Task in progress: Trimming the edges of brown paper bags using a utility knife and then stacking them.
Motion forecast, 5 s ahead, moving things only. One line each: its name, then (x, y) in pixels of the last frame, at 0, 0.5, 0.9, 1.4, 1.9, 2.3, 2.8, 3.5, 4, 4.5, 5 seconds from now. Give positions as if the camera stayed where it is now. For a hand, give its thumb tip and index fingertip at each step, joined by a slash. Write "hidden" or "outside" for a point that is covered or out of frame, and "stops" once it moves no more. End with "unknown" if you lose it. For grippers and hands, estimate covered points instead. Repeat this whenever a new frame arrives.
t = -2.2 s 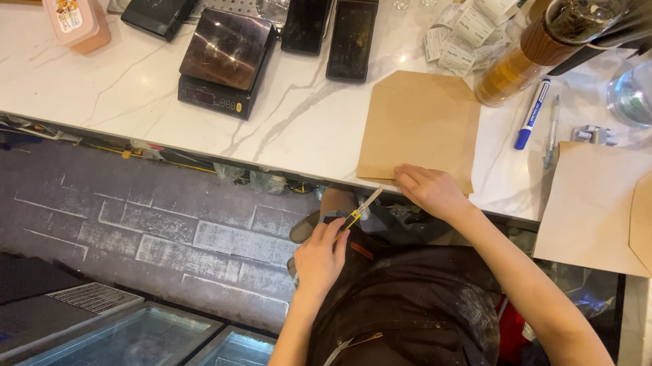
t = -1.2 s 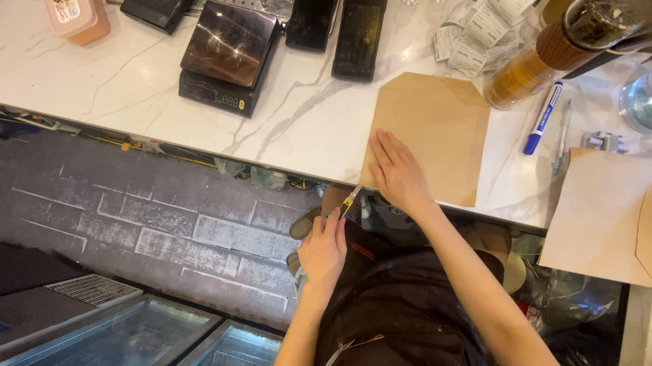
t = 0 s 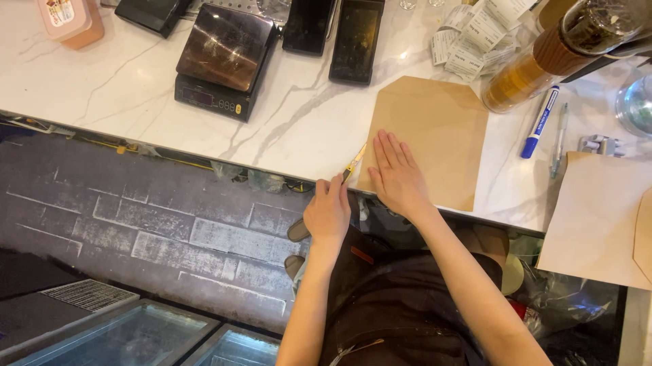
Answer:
yellow utility knife: (349, 169) (322, 193) (345, 205) (366, 216) (459, 238) (468, 254) (470, 255) (514, 231) (357, 187) (359, 189) (364, 188)
brown paper bag: (426, 141) (439, 150) (470, 162) outside outside outside outside outside hidden hidden hidden
brown paper bag: (603, 219) (603, 219) (603, 219) (603, 219) (603, 219) (599, 229) (608, 228) outside (444, 201) (422, 169) (424, 169)
left hand: (345, 185)/(341, 176) (320, 210)/(311, 200) (341, 221)/(336, 212) (360, 233)/(356, 219) (447, 248)/(446, 235) (466, 269)/(459, 253) (466, 267)/(461, 252) (521, 240)/(515, 229) (376, 206)/(374, 214) (393, 203)/(378, 180) (397, 198)/(383, 182)
right hand: (372, 168)/(379, 137) (362, 203)/(379, 145) (363, 198)/(367, 162) outside outside (610, 234)/outside outside outside (499, 187)/(492, 152) (397, 219)/(395, 178) (404, 214)/(398, 179)

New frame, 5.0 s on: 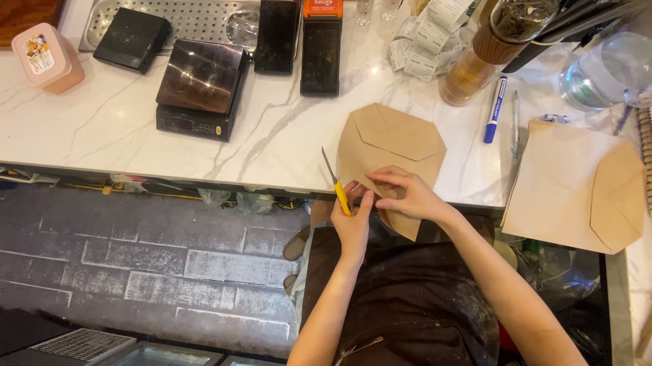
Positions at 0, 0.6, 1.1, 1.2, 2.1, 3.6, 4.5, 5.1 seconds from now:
yellow utility knife: (339, 189) (335, 217) (328, 207) (324, 203) (324, 190) (322, 167) (320, 169) (297, 189)
brown paper bag: (390, 163) (380, 138) (379, 139) (378, 137) (378, 128) (377, 130) (381, 137) (386, 134)
left hand: (370, 194)/(357, 181) (329, 241)/(326, 225) (325, 228)/(322, 213) (322, 225)/(317, 210) (322, 210)/(319, 195) (318, 186)/(317, 173) (317, 186)/(314, 174) (295, 208)/(288, 195)
right hand: (378, 207)/(368, 176) (365, 185)/(355, 165) (361, 188)/(353, 164) (360, 190)/(353, 164) (343, 160)/(341, 135) (347, 158)/(345, 133) (335, 196)/(346, 138) (357, 156)/(357, 149)

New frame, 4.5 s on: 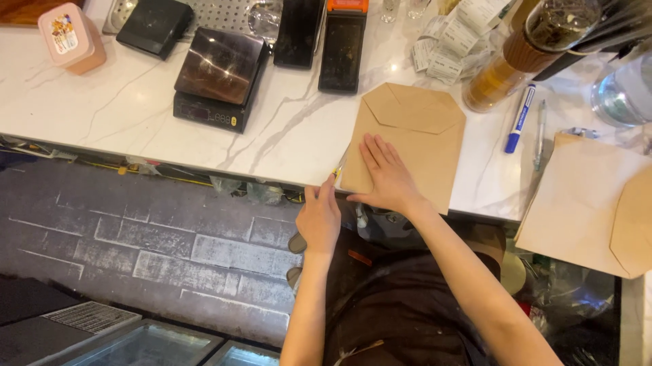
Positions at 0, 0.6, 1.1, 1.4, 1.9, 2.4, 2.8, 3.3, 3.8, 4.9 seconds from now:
yellow utility knife: (337, 172) (313, 190) (349, 182) (340, 171) (344, 177) (328, 202) (332, 206) (349, 178) (349, 179) (357, 181)
left hand: (332, 189)/(331, 176) (310, 210)/(303, 195) (366, 191)/(356, 176) (358, 185)/(345, 172) (366, 195)/(346, 169) (331, 215)/(321, 199) (349, 219)/(339, 208) (371, 191)/(357, 197) (370, 192)/(355, 199) (374, 191)/(368, 185)
right hand: (350, 200)/(365, 142) (375, 161)/(375, 154) (457, 172)/(459, 159) (400, 204)/(418, 168) (397, 201)/(396, 175) (398, 204)/(394, 175) (397, 210)/(388, 176) (394, 204)/(391, 171) (397, 205)/(392, 173) (399, 200)/(393, 175)

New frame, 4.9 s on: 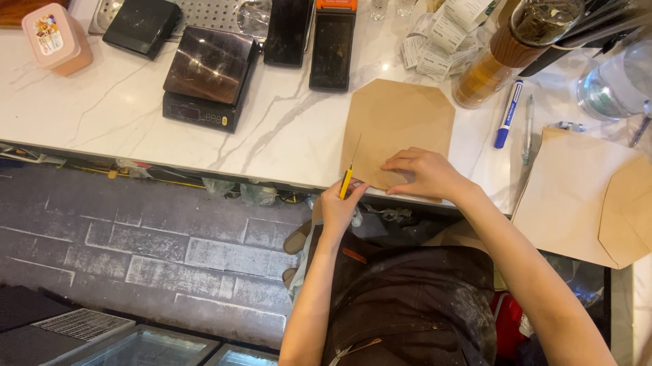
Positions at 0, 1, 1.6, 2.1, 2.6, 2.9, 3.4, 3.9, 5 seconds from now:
yellow utility knife: (348, 176) (341, 198) (335, 197) (331, 183) (332, 166) (332, 159) (309, 172) (374, 213) (455, 239)
brown paper bag: (398, 137) (399, 135) (398, 135) (396, 130) (395, 129) (395, 130) (400, 135) (438, 144) outside
left hand: (366, 185)/(359, 180) (333, 213)/(328, 204) (329, 214)/(323, 205) (324, 200)/(319, 192) (325, 182)/(320, 177) (327, 174)/(322, 169) (307, 188)/(300, 181) (366, 229)/(360, 211) (450, 250)/(445, 236)
right hand: (390, 193)/(384, 168) (394, 186)/(390, 176) (356, 153)/(359, 131) (354, 150)/(352, 126) (355, 150)/(358, 123) (354, 150)/(361, 123) (351, 199)/(359, 135) (415, 176)/(406, 153) (589, 241)/(638, 222)

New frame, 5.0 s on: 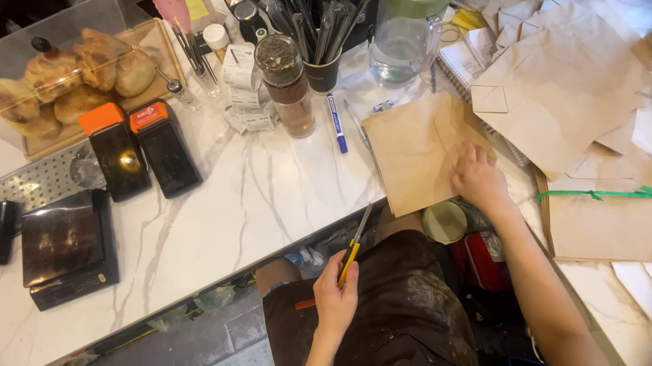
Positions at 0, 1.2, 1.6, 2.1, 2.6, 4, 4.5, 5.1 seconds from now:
yellow utility knife: (354, 250) (248, 271) (224, 275) (252, 265) (250, 268) (234, 282) (232, 279) (225, 265)
brown paper bag: (428, 150) (328, 219) (276, 209) (279, 204) (276, 206) (275, 194) stops
left hand: (354, 263)/(347, 253) (269, 273)/(268, 256) (242, 264)/(235, 257) (276, 260)/(273, 261) (278, 261)/(269, 258) (241, 302)/(231, 292) (237, 296)/(227, 285) (229, 283)/(220, 273)
right hand: (455, 174)/(469, 140) (375, 180)/(363, 173) (281, 277)/(256, 247) (289, 266)/(263, 243) (287, 261)/(266, 244) (270, 248)/(257, 231) (237, 238)/(225, 215) (239, 232)/(228, 209)

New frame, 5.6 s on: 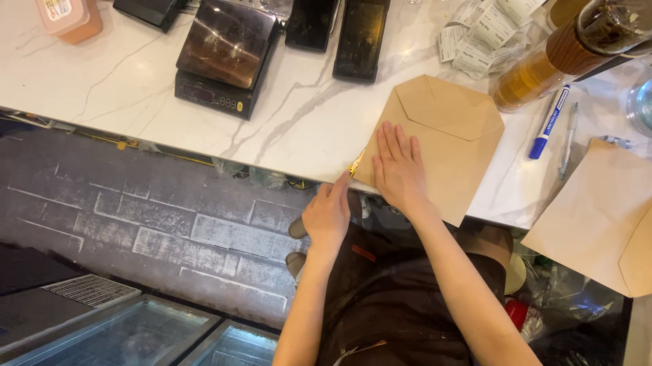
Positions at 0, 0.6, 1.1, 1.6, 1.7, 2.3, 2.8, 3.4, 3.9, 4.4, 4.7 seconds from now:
yellow utility knife: (354, 168) (356, 163) (326, 169) (331, 215) (335, 216) (379, 176) (397, 181) (387, 174) (376, 173) (368, 224) (353, 203)
brown paper bag: (431, 147) (432, 149) (434, 151) (430, 150) (436, 148) (441, 166) (433, 150) (434, 150) (433, 146) stops
left hand: (345, 186)/(347, 173) (348, 180)/(349, 167) (323, 189)/(319, 173) (326, 231)/(322, 217) (331, 232)/(327, 218) (395, 192)/(383, 169) (395, 208)/(387, 173) (386, 203)/(378, 167) (386, 201)/(372, 164) (356, 246)/(362, 229) (343, 225)/(347, 207)
right hand: (376, 158)/(382, 129) (376, 158)/(388, 129) (367, 169)/(387, 132) (404, 211)/(401, 163) (422, 196)/(411, 181) (440, 220)/(435, 221) (431, 217)/(434, 186) (425, 218)/(430, 188) (428, 205)/(425, 181) (417, 193)/(414, 171) (413, 201)/(413, 173)

